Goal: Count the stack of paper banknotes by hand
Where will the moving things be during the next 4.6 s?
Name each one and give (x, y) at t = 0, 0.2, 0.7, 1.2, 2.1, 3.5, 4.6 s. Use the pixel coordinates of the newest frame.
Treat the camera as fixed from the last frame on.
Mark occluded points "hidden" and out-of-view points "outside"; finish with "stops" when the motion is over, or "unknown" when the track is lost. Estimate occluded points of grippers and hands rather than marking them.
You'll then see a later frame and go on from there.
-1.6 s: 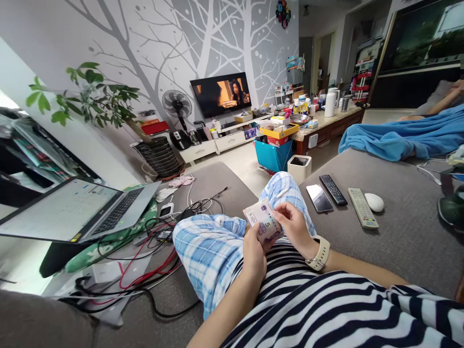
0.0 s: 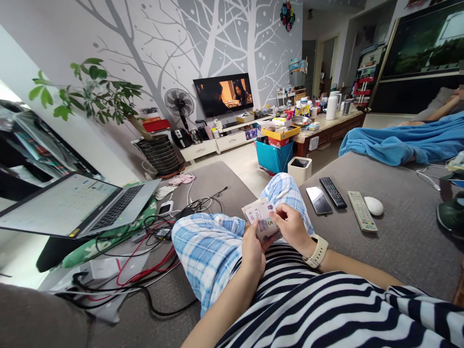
stack of purple banknotes: (261, 219) (258, 219) (260, 220) (261, 221) (267, 229) stops

